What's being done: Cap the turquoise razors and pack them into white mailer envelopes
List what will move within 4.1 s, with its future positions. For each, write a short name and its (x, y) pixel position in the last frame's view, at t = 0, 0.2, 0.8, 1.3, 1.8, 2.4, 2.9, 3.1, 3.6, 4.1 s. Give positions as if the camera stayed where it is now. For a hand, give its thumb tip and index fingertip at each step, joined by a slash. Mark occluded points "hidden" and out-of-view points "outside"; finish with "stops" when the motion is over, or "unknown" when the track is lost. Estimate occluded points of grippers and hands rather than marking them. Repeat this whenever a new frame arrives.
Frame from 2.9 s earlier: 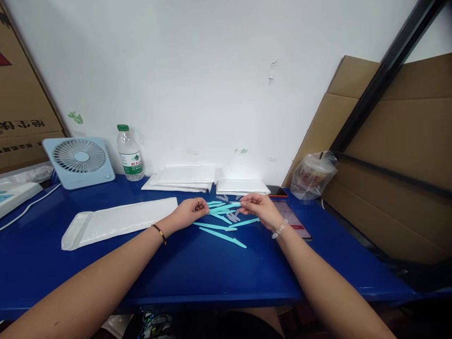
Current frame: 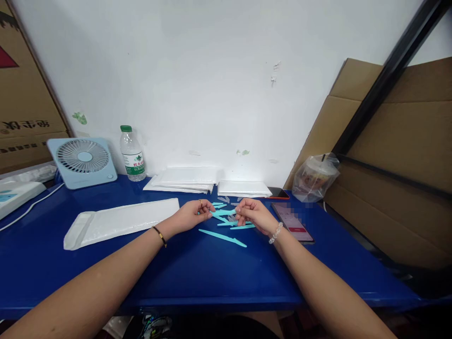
turquoise razor: (224, 237) (224, 237) (226, 237) (223, 212) (222, 212) (223, 213) (220, 227) stops
turquoise razor: (224, 213) (239, 205) hidden hidden hidden hidden hidden hidden hidden hidden
clear razor cap: (235, 211) (250, 203) hidden hidden hidden hidden hidden hidden hidden hidden
clear razor cap: hidden hidden (235, 213) (238, 211) (237, 213) (240, 214) (236, 223) hidden hidden hidden
left hand: (214, 214)/(213, 210) (213, 217)/(212, 211) (213, 230)/(211, 232) (207, 212)/(205, 214) (208, 212)/(205, 215) (205, 210)/(203, 212) (214, 220)/(213, 222) (211, 217)/(213, 214) (209, 218)/(207, 219) (208, 213)/(206, 216)
right hand: (238, 209)/(239, 210) (251, 202)/(253, 205) (236, 215)/(239, 216) (242, 212)/(240, 211) (240, 214)/(238, 213) (242, 211)/(241, 211) (240, 222)/(239, 223) (234, 219)/(234, 219) stops

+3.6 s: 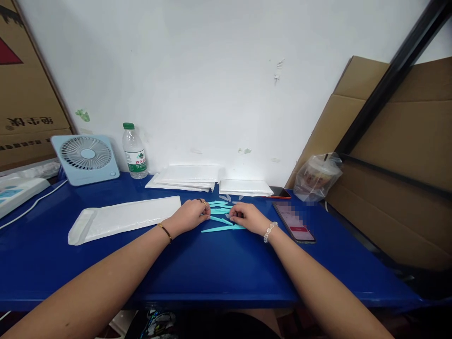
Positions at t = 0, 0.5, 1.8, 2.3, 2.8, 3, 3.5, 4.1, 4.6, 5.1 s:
turquoise razor: hidden hidden hidden (219, 210) (219, 210) (220, 211) (221, 212) (224, 218) (225, 216) hidden
clear razor cap: hidden hidden (237, 202) (235, 204) (239, 210) (237, 210) (237, 212) (237, 218) (240, 216) hidden
left hand: (211, 216)/(208, 217) (210, 211)/(207, 214) (202, 210)/(201, 213) (202, 209)/(203, 212) (203, 209)/(204, 211) (203, 209)/(204, 212) (202, 210)/(205, 212) (209, 215)/(210, 218) (204, 211)/(205, 212) (202, 210)/(201, 213)
right hand: (232, 218)/(231, 219) (234, 217)/(232, 218) (250, 225)/(245, 222) (239, 205)/(235, 204) (243, 211)/(242, 212) (244, 211)/(242, 213) (243, 211)/(240, 213) (239, 215)/(238, 217) (243, 204)/(237, 197) (246, 205)/(244, 206)

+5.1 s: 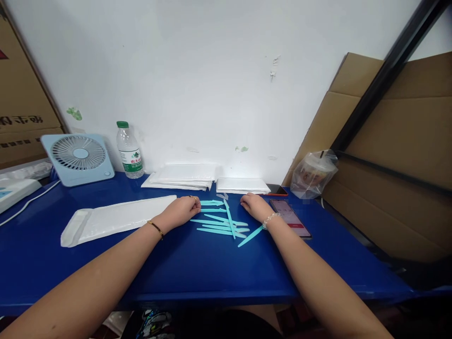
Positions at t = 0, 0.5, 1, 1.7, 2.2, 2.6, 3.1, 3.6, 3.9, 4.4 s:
turquoise razor: (230, 218) (230, 218) (230, 218) (230, 218) (235, 218) (221, 213) (224, 210) (221, 199) stops
turquoise razor: (213, 210) (213, 213) (214, 209) (216, 215) (220, 220) hidden hidden hidden hidden hidden
left hand: (199, 209)/(198, 213) (202, 206)/(201, 207) (202, 200)/(200, 203) (205, 216)/(203, 216) (208, 222)/(207, 217) (216, 215)/(214, 204) (222, 213)/(222, 210) (205, 194)/(205, 200) (205, 193)/(205, 199) (207, 198)/(206, 202)
right hand: (243, 204)/(241, 205) (247, 205)/(242, 201) (254, 210)/(249, 208) (238, 211)/(227, 209) (244, 211)/(240, 212) (232, 208)/(229, 208) (231, 210)/(227, 211) (240, 200)/(238, 198) stops

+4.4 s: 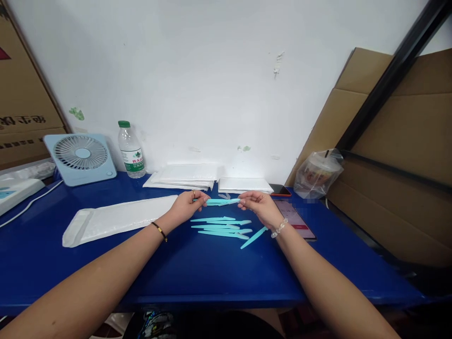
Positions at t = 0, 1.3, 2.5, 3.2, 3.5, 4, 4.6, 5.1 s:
turquoise razor: (223, 201) (221, 214) hidden hidden hidden hidden hidden hidden
left hand: (209, 198)/(208, 202) (211, 216)/(212, 201) (214, 223)/(219, 208) (214, 223)/(219, 208) unknown
right hand: (242, 201)/(240, 197) (235, 212)/(233, 211) (231, 219)/(224, 208) stops

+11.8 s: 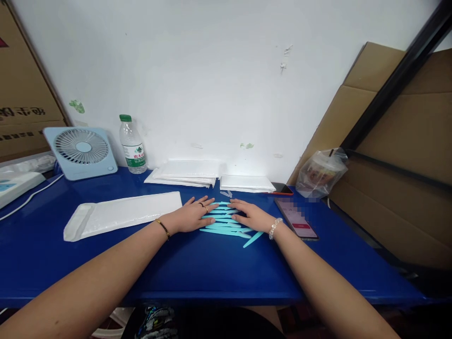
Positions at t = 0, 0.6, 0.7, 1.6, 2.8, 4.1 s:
right hand: (233, 218)/(227, 206) (233, 218)/(227, 207) (233, 218)/(227, 207) (234, 219)/(227, 207) (239, 214)/(237, 212) (250, 228)/(252, 224)

